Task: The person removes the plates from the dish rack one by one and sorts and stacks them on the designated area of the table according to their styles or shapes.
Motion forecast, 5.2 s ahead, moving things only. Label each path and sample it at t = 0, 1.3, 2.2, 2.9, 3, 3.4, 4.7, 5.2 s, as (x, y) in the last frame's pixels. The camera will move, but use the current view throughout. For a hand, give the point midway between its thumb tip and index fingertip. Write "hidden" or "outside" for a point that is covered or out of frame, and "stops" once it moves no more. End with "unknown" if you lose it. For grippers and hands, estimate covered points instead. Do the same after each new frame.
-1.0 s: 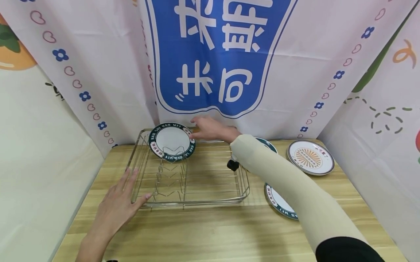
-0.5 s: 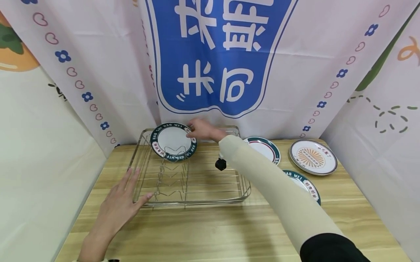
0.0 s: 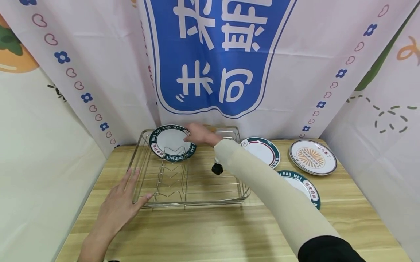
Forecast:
white plate with green lettered rim: (173, 143) (174, 141) (204, 123) (237, 124) (243, 124) (264, 127) (310, 184) (307, 190)
right hand: (180, 139) (186, 139) (215, 121) (248, 125) (254, 128) (280, 136) (320, 184) (318, 189)

